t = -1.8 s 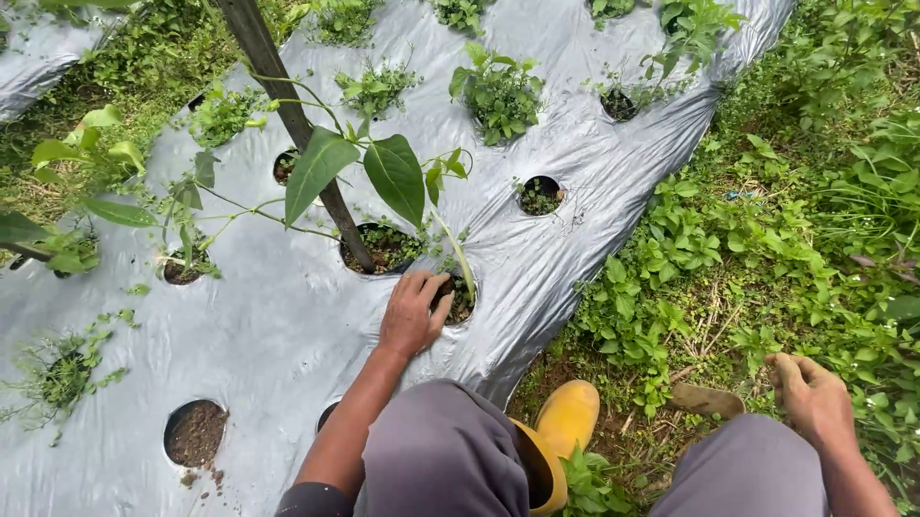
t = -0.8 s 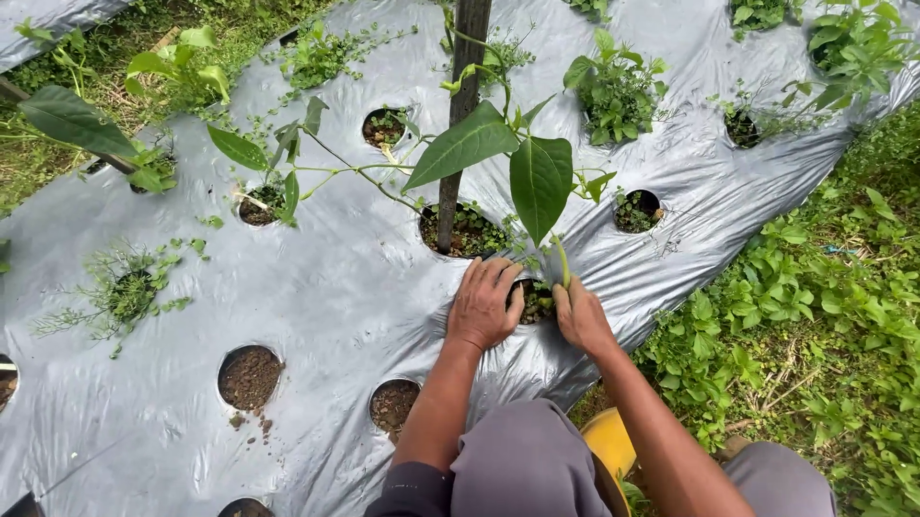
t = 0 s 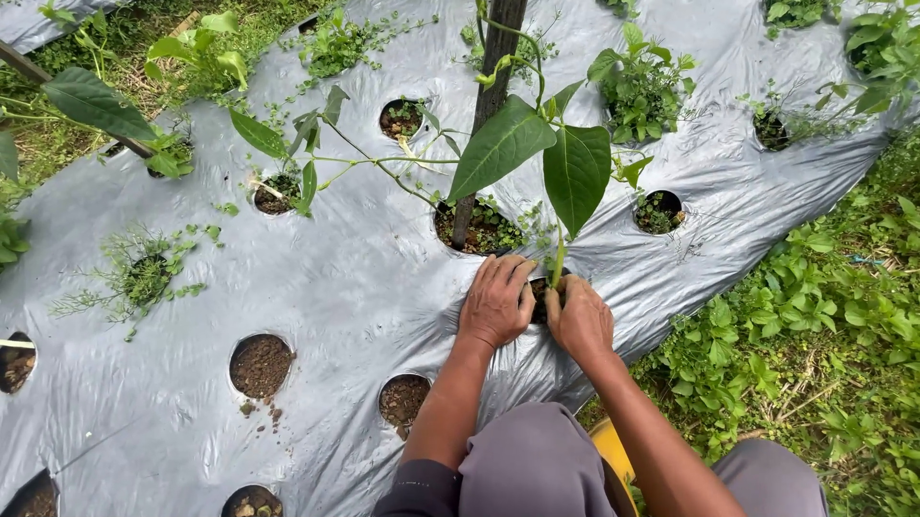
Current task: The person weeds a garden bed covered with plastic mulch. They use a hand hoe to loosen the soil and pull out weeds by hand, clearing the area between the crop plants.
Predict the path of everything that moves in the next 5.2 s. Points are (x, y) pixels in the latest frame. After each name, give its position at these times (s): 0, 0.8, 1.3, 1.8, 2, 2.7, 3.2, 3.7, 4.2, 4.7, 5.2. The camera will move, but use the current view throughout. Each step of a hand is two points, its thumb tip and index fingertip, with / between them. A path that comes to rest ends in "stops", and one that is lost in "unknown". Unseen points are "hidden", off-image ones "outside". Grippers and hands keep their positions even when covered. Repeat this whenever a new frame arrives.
bunch of weeds with a long pale stalk: (556, 266) (549, 226) (500, 232) (509, 222) (534, 206) (513, 223) (496, 221) (535, 209) (507, 223) stops
left hand: (527, 288)/(536, 265) (520, 280)/(517, 260) (516, 278)/(508, 270) stops
right hand: (545, 295)/(558, 295) (537, 239)/(544, 251) (507, 245)/(514, 228) (509, 228)/(518, 221) (521, 201)/(527, 217) (503, 238)/(516, 232) (486, 239)/(488, 210) (519, 223)/(531, 215) (501, 249)/(509, 228) (498, 236)/(501, 228) (504, 252)/(518, 238)

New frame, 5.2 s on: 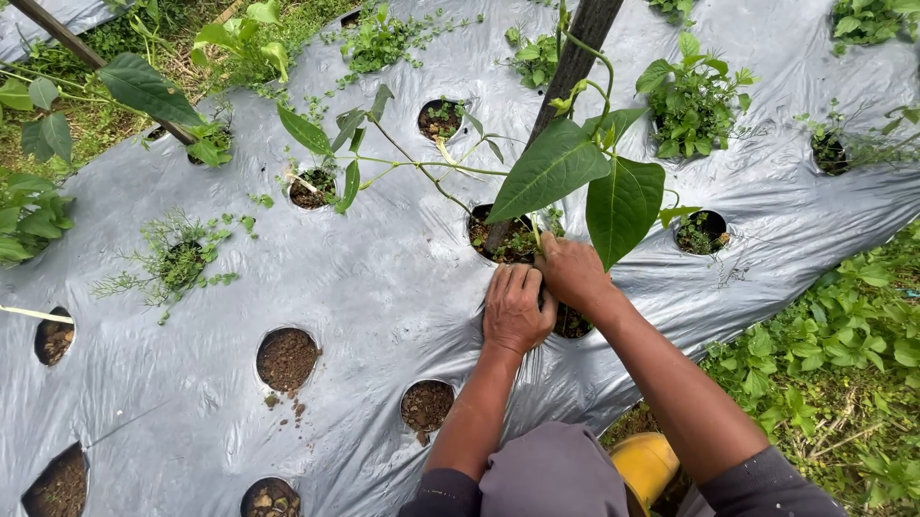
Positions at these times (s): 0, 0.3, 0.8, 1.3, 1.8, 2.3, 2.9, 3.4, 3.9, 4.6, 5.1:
bunch of weeds with a long pale stalk: (540, 233) (571, 251) (639, 331) (771, 441) outside outside outside outside stops
left hand: (545, 290)/(538, 288) (551, 287)/(541, 289) (558, 292)/(549, 293) (609, 335)/(604, 332) (729, 480)/(717, 470) (736, 479)/(726, 466) outside/(843, 496) outside outside outside outside
right hand: (531, 261)/(546, 248) (560, 271)/(569, 266) (644, 361)/(639, 358) (758, 468)/(764, 455) outside outside outside outside outside outside outside

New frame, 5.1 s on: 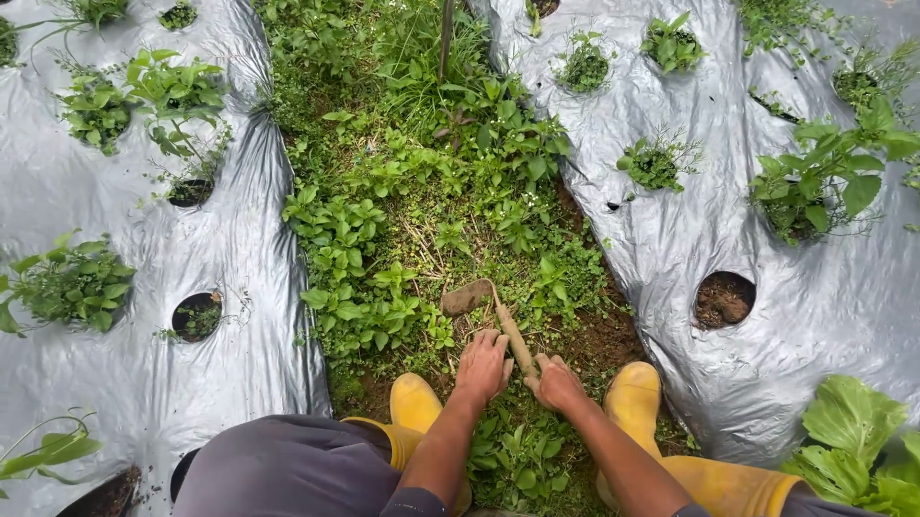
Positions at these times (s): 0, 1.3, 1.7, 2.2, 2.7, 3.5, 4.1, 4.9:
left hand: (511, 362)/(505, 344) (530, 389)/(528, 380) (523, 364)/(521, 371) (539, 359)/(540, 355) (546, 355)/(546, 352) (553, 367)/(554, 351) (557, 370)/(557, 352) (560, 371)/(558, 354)
right hand: (530, 376)/(540, 358) (538, 384)/(539, 373) (533, 374)/(538, 370) (538, 379)/(535, 376) (548, 368)/(547, 366) (592, 278)/(592, 306) (588, 281)/(585, 308) (596, 302)/(584, 292)

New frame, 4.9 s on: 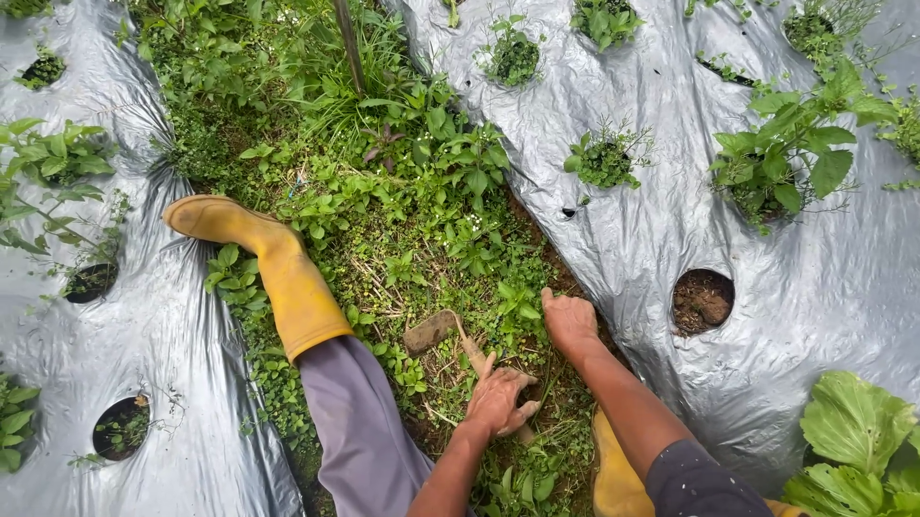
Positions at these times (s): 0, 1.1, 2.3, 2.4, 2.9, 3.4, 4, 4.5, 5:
hand hoe with wooden handle: (470, 348) (470, 348) (470, 348) (470, 348) (472, 350) (476, 357) (529, 355) (581, 344) (571, 345)
left hand: (540, 403)/(536, 380) (542, 403)/(537, 381) (496, 369)/(474, 350) (495, 371)/(472, 352) (487, 364)/(462, 350) (485, 374)/(462, 353) (535, 360)/(522, 337) (550, 348)/(544, 329) (539, 384)/(531, 353)
right hand: (569, 313)/(555, 304) (573, 322)/(552, 299) (566, 466)/(565, 470) (565, 479)/(567, 482) (528, 408)/(535, 406) (511, 397)/(515, 388) (512, 387)/(510, 381) (562, 381)/(594, 370) (556, 381)/(581, 372)

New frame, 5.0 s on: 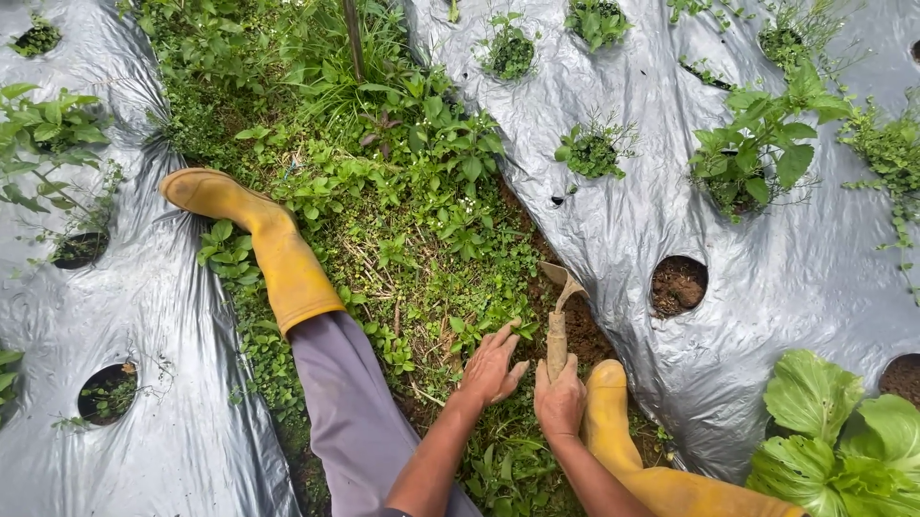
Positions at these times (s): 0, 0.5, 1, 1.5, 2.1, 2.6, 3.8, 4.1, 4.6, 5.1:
hand hoe with wooden handle: (556, 327) (565, 324) (561, 332) (560, 351) (535, 371) (550, 357) (551, 333) (555, 328) (551, 318) (544, 315)
left hand: (525, 363)/(518, 334) (521, 372)/(510, 339) (518, 368)/(506, 337) (516, 368)/(505, 339) (499, 356)/(496, 336) (501, 370)/(492, 346) (501, 373)/(493, 348) stops
right hand: (541, 360)/(565, 354) (544, 357)/(562, 354) (539, 368)/(568, 359) (531, 381)/(543, 380) (510, 404)/(514, 408) (528, 385)/(540, 386) (531, 365)/(542, 362) (533, 358)/(544, 358) (534, 349)/(545, 350) (531, 345)/(542, 350)

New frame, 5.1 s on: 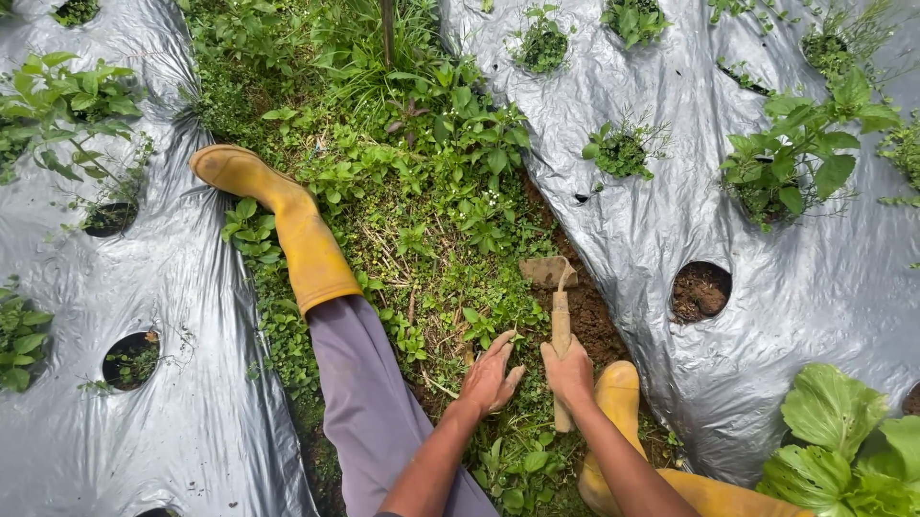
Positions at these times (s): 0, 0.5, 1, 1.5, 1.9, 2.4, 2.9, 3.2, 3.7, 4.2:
hand hoe with wooden handle: (561, 313) (570, 305) (563, 308) (562, 312) (560, 332) (558, 320) (558, 346) (557, 361) (565, 353) (569, 344)
left hand: (522, 371)/(513, 344) (524, 374)/(513, 347) (524, 374)/(514, 347) (524, 372)/(513, 350) (524, 369)/(513, 344) (524, 374)/(516, 355) (521, 377)/(514, 353) (522, 363)/(528, 328) (500, 357)/(525, 329) (491, 340)/(521, 317)
right hand: (546, 341)/(556, 348) (550, 334)/(561, 343) (546, 341)/(558, 346) (545, 342)/(556, 352) (542, 361)/(553, 368) (542, 352)/(550, 359) (533, 374)/(539, 382) (536, 392)/(535, 387) (539, 379)/(551, 379) (541, 372)/(550, 375)

